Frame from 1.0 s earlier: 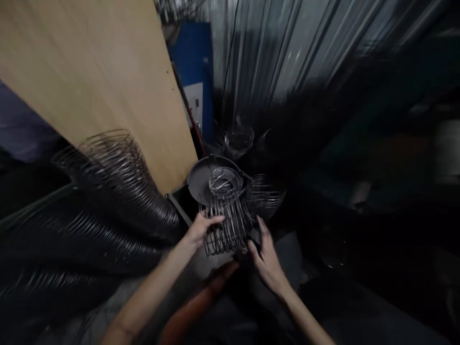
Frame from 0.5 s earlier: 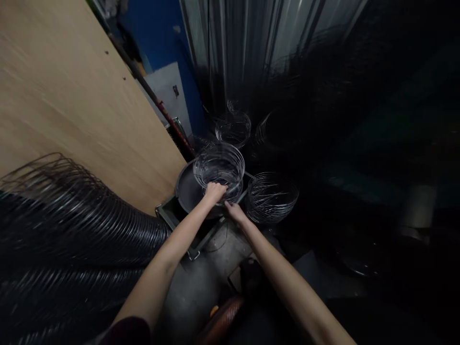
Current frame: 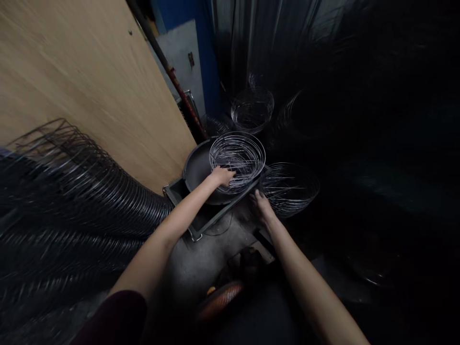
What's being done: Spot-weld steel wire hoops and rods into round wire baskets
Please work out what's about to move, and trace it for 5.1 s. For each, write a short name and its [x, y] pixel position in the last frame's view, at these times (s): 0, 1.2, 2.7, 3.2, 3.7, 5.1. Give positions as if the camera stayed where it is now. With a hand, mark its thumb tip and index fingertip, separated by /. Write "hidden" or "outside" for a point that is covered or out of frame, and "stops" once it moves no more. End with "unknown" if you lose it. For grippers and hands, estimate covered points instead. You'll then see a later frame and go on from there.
stack of nested round wire baskets: [237, 162] [246, 172] [244, 167] [246, 166] [246, 168] [236, 157]
left hand: [229, 185]/[234, 178] [242, 193]/[243, 192] [241, 195]/[243, 192] [241, 198]/[247, 190] [192, 182]/[196, 180] [206, 168]/[202, 157]
right hand: [254, 187]/[251, 188] [250, 189]/[243, 188] [251, 181]/[242, 179] [274, 184]/[255, 181] [276, 173]/[259, 173] [275, 160]/[260, 165]

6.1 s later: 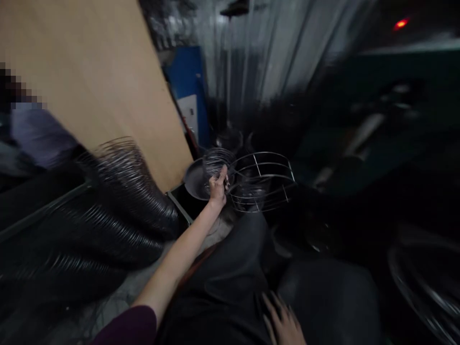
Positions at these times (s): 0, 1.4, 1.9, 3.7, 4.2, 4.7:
round wire basket: [262, 182] [270, 208] [284, 239] [302, 250] stops
pair of bent wire handles: hidden hidden hidden hidden [459, 213] [338, 216]
left hand: [222, 167]/[223, 182] [239, 185]/[235, 194] [274, 210]/[264, 215] [290, 248]/[298, 226] [388, 239]/[399, 225] [351, 213]/[347, 218]
right hand: [264, 317]/[260, 299] [268, 250]/[271, 237] [314, 301]/[314, 285] outside outside [341, 225]/[333, 227]

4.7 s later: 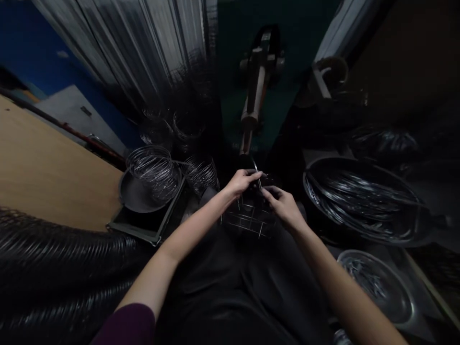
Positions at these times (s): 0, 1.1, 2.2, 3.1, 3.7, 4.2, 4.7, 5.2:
round wire basket: [248, 220] [248, 220] [247, 184] [245, 169] [244, 168] [242, 168] [238, 169] [237, 167]
pair of bent wire handles: [259, 178] [260, 183] [259, 158] [257, 150] [258, 150] [256, 147] [251, 147] [248, 144]
left hand: [265, 172]/[265, 176] [258, 171]/[254, 177] [237, 180]/[230, 159] [238, 165]/[226, 146] [237, 163]/[228, 144] [232, 164]/[222, 142] unknown
right hand: [262, 187]/[260, 189] [249, 186]/[249, 190] [249, 145]/[254, 148] [243, 135]/[253, 137] [250, 131]/[255, 136] [246, 134]/[251, 136] [241, 131]/[249, 135] [242, 133]/[249, 138]

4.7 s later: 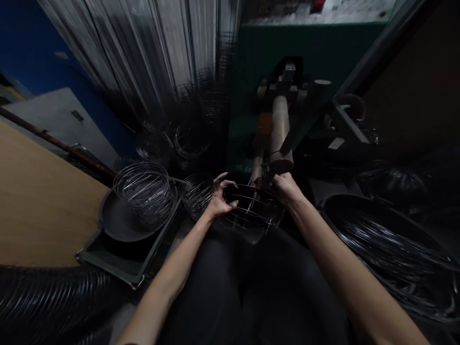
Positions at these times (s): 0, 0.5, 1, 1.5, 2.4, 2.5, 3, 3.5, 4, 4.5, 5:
round wire basket: [252, 208] [249, 205] [254, 206] [257, 264] [275, 335] [264, 312] [275, 302] [275, 308] [263, 315] [263, 298] [264, 254]
pair of bent wire handles: [272, 187] [268, 182] [270, 184] [278, 214] [274, 249] [282, 248] [282, 246] [290, 256] [290, 256] [290, 247] [287, 213]
right hand: [262, 166]/[269, 171] [261, 169]/[269, 174] [263, 164]/[271, 165] [279, 206]/[277, 211] [278, 226]/[272, 223] [270, 221]/[265, 217] [278, 221]/[268, 205] [285, 237]/[275, 216] [282, 303]/[273, 284] [281, 272]/[279, 272] [275, 224]/[276, 223]

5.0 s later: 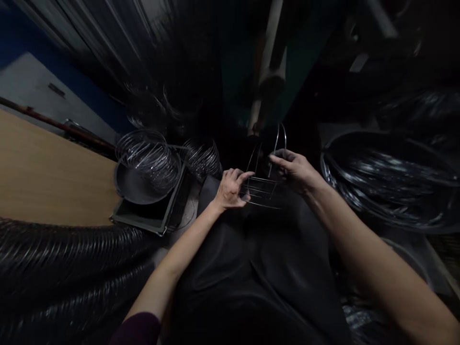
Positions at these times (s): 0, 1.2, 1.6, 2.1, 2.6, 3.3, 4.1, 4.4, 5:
round wire basket: [259, 193] [252, 149] [256, 150] [251, 151] [247, 151] [253, 155] [255, 178] [261, 279] [254, 276]
pair of bent wire handles: [279, 149] [274, 126] [276, 119] [270, 122] [266, 119] [268, 120] [277, 162] [281, 175] [270, 189]
left hand: [246, 195]/[251, 175] [244, 149]/[243, 128] [242, 149]/[238, 124] [238, 151]/[226, 126] [235, 149]/[225, 128] [240, 155]/[228, 125] [252, 172]/[252, 181] [252, 169]/[249, 179] [255, 189]/[260, 182]
right hand: [266, 161]/[270, 162] [254, 118]/[265, 116] [264, 110]/[272, 114] [259, 107]/[269, 111] [252, 107]/[263, 112] [262, 95]/[269, 98] [309, 162]/[297, 151] [307, 192]/[301, 191] [289, 198]/[282, 193]

